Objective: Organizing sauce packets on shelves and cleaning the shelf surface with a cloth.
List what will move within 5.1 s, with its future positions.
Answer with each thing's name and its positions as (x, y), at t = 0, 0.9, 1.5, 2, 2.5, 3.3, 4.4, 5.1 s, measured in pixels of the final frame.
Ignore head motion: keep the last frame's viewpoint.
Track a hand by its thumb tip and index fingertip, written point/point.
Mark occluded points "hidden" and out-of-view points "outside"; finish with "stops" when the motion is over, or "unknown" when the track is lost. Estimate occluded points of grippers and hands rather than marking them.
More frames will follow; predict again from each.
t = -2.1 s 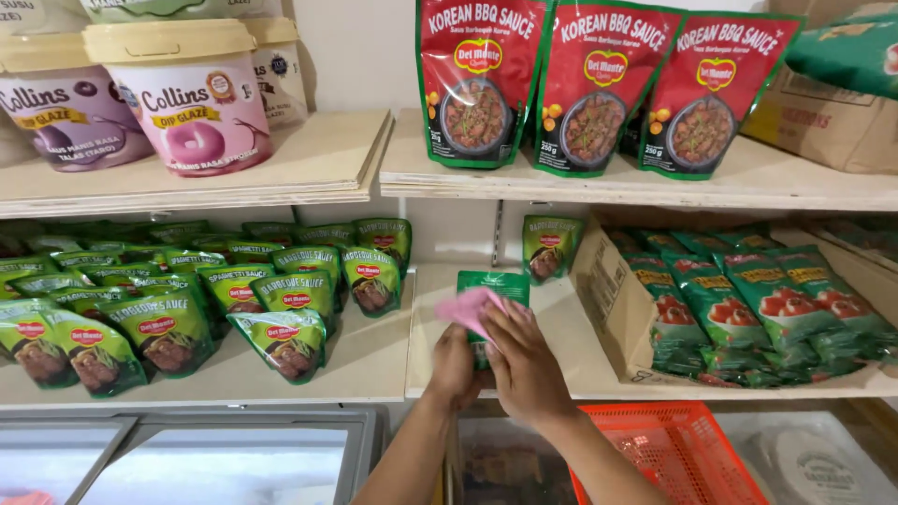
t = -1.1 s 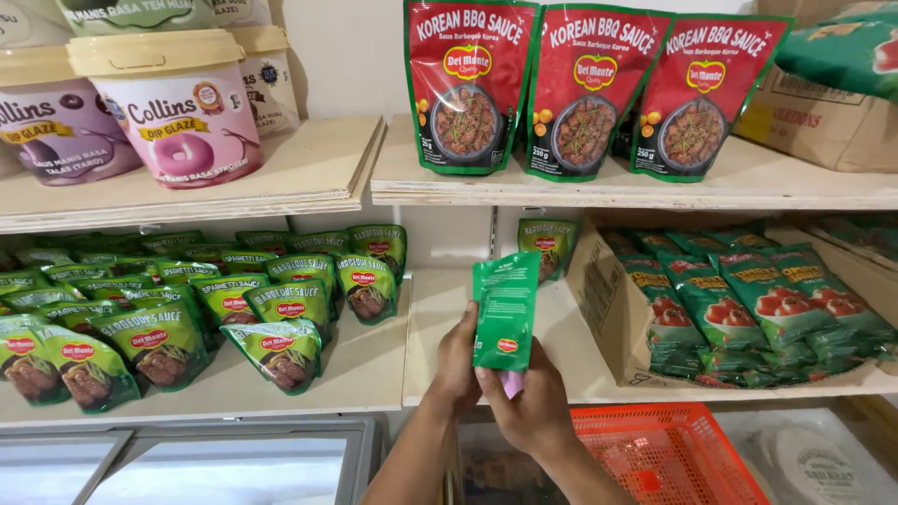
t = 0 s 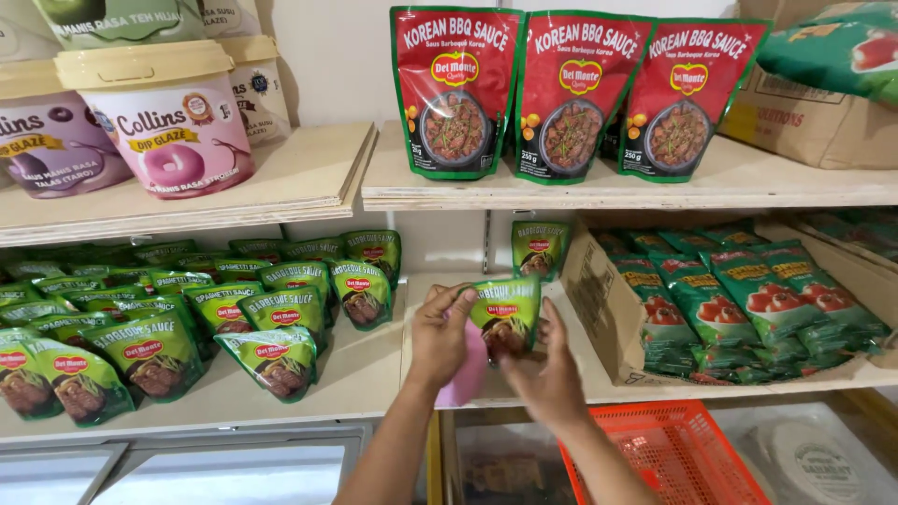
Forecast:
pink cloth: (466, 368) (460, 393) (460, 392) (460, 393) (461, 391) (462, 395) (461, 393) (468, 364)
green barbeque sauce packet: (504, 317) (543, 283) (540, 267) (539, 266) (538, 266) (541, 268) stops
left hand: (472, 296)/(480, 292) (473, 343)/(473, 333) (475, 346)/(473, 338) (475, 346)/(472, 339) (475, 346)/(473, 340) (475, 346)/(473, 341) (475, 346)/(472, 340) (454, 346)/(457, 310)
right hand: (499, 361)/(549, 301) (520, 312)/(577, 281) (518, 292)/(572, 265) (519, 294)/(571, 267) (520, 294)/(572, 266) (520, 295)/(572, 266) (517, 292)/(575, 268) (470, 389)/(501, 324)

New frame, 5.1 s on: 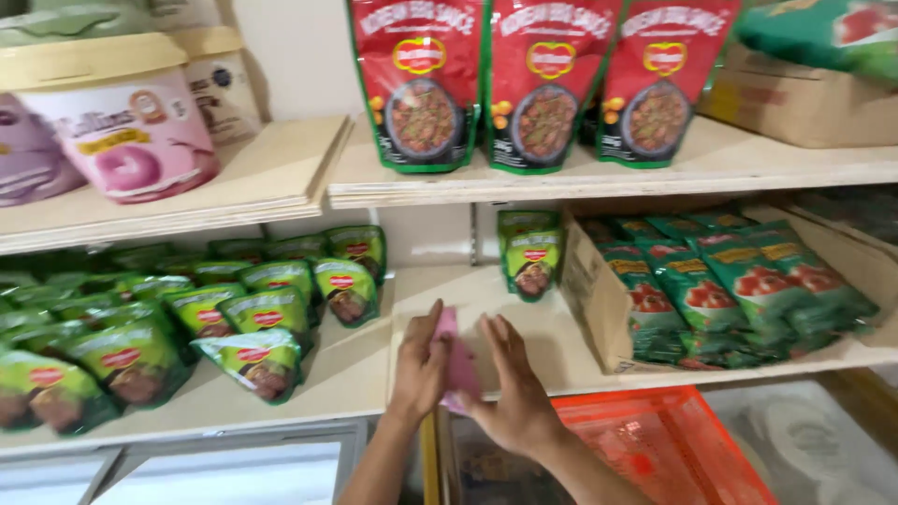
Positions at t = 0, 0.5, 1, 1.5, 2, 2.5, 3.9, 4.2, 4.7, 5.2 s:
pink cloth: (456, 362) (451, 378) (383, 358) (372, 371) (409, 356) (483, 387) (482, 354) (485, 369) (431, 293) (464, 292)
green barbeque sauce packet: (347, 290) (347, 290) (352, 289) (357, 287) (392, 285) (467, 318) (437, 302) (462, 299) (450, 300) (436, 306)
left hand: (441, 344)/(443, 306) (440, 364)/(436, 342) (353, 283)/(342, 252) (343, 279)/(340, 275) (378, 266)/(379, 251) (451, 286)/(445, 262) (435, 332)/(421, 298) (441, 320)/(426, 302) (447, 320)/(440, 308) (420, 309)/(438, 302)
right hand: (458, 388)/(488, 319) (461, 405)/(445, 369) (404, 382)/(372, 357) (389, 388)/(364, 364) (407, 360)/(396, 343) (491, 365)/(474, 358) (476, 352)/(481, 312) (487, 314)/(470, 304) (450, 333)/(427, 321) (466, 341)/(438, 323)

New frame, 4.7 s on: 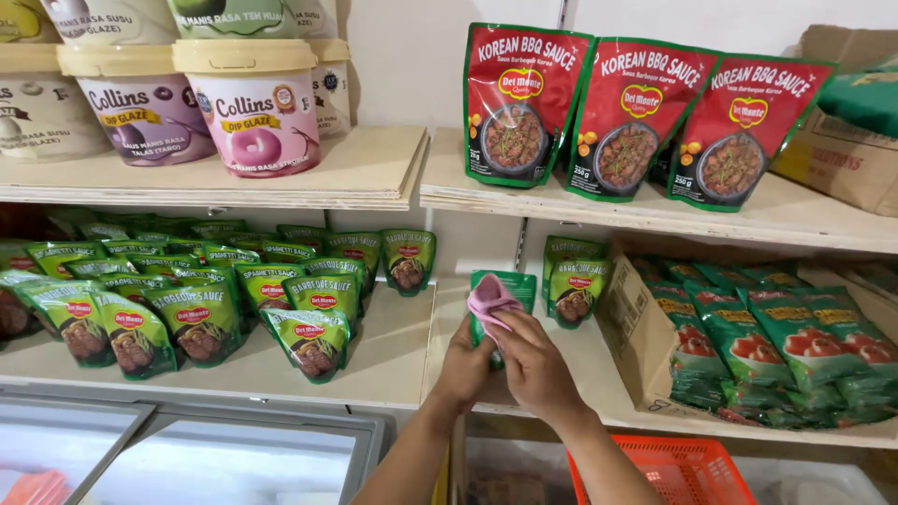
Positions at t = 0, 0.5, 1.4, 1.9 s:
pink cloth: (491, 300) (517, 306) (511, 302) (522, 373)
green barbeque sauce packet: (502, 311) (487, 315) (495, 301) (542, 304)
left hand: (498, 329)/(492, 317) (474, 315)/(490, 312) (476, 301)/(484, 294) (499, 320)/(505, 293)
right hand: (503, 340)/(483, 325) (511, 352)/(489, 330) (510, 328)/(491, 305) (527, 318)/(519, 319)

